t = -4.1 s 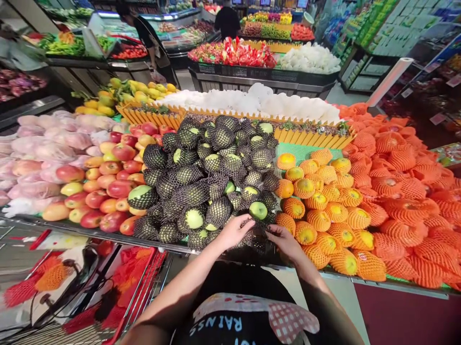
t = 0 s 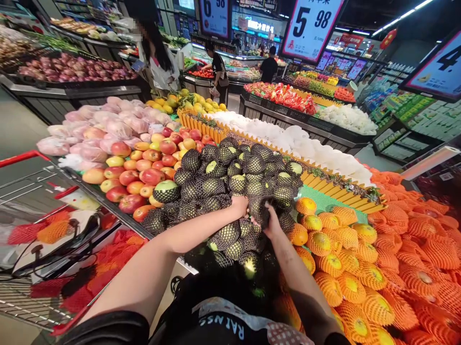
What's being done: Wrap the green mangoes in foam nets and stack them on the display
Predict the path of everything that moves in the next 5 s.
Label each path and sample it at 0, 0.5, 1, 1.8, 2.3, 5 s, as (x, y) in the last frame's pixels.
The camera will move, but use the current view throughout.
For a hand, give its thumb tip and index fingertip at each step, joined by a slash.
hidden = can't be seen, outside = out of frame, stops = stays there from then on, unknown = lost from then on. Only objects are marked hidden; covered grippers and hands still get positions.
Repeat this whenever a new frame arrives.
green mango in black foam net: (259, 210) (267, 192) (272, 194) (268, 208) (284, 221) hidden
pale green mango: hidden (260, 215) (256, 232) stops
left hand: (247, 215)/(245, 202) (258, 226)/(256, 207) (269, 211)/(263, 206) (252, 198)/(261, 182) (259, 200)/(255, 191) (248, 179)/(250, 176)
right hand: (264, 202)/(259, 206) (265, 179)/(264, 181) (272, 181)/(268, 184) (269, 218)/(272, 199) (276, 221)/(277, 207) (278, 243)/(293, 238)

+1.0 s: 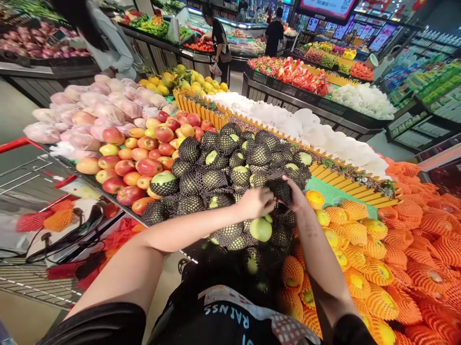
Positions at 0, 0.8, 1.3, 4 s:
green mango in black foam net: (279, 191) (274, 205) (293, 223) hidden
left hand: (276, 210)/(269, 204) (256, 193)/(266, 176) (266, 201)/(260, 188) (252, 172)/(254, 168)
right hand: (281, 177)/(275, 179) (275, 215)/(278, 194) (285, 223)/(285, 207) (285, 246)/(301, 239)

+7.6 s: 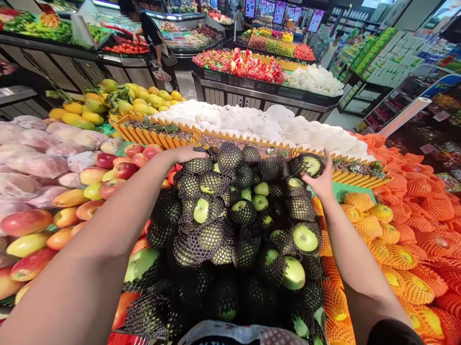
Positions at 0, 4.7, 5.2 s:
right hand: (301, 173)/(322, 149) outside outside

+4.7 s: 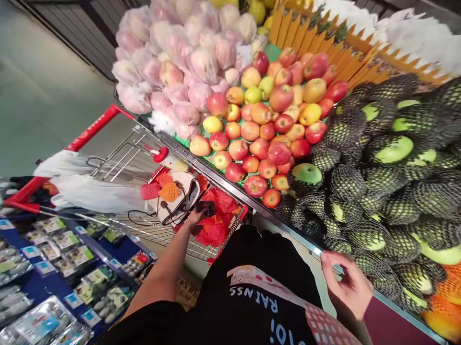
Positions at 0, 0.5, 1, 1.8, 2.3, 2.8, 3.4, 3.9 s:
pale green mango: (439, 251) (439, 251) (439, 251) (439, 251) (439, 251) (441, 249) outside (454, 297)
black foam net sleeve: hidden hidden (351, 310) outside outside outside outside outside
right hand: (325, 258)/(325, 257) (345, 284)/(345, 285) (372, 326)/(380, 311) outside outside outside outside outside

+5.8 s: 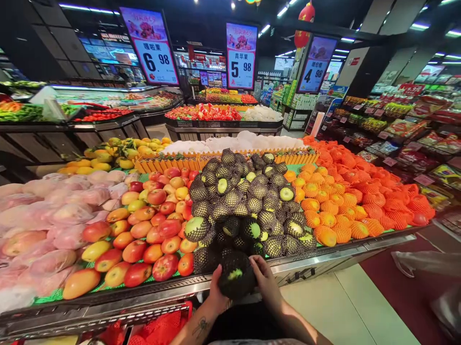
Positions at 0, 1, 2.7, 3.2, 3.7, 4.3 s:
pale green mango: (236, 275) (314, 177) hidden hidden hidden hidden
smooth green mango: hidden hidden hidden hidden (247, 173) (244, 201)
black foam net sleeve: (236, 277) (314, 178) hidden hidden hidden hidden
left hand: (222, 264)/(238, 265) (264, 209)/(264, 210) (219, 221)/(221, 223) unknown
right hand: (252, 259)/(248, 262) (310, 183)/(303, 184) (245, 179)/(243, 179) (246, 178)/(241, 179) (252, 174)/(245, 171) (259, 197)/(249, 183)

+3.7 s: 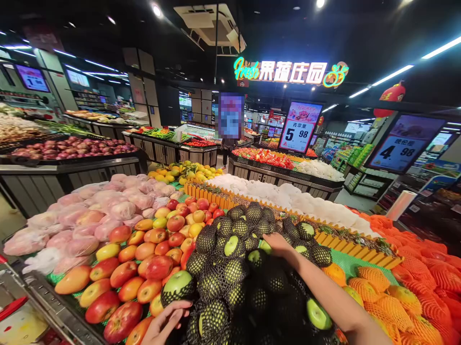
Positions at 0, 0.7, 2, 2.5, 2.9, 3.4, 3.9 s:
smooth green mango: (265, 246) (228, 309) (143, 311) (154, 307) (162, 304) (125, 335) outside
right hand: (271, 252)/(263, 241) (255, 316)/(250, 277) (307, 232)/(312, 233) (299, 243)/(303, 232) (301, 231)/(309, 227) (248, 216)/(257, 202) (269, 252)/(272, 239)

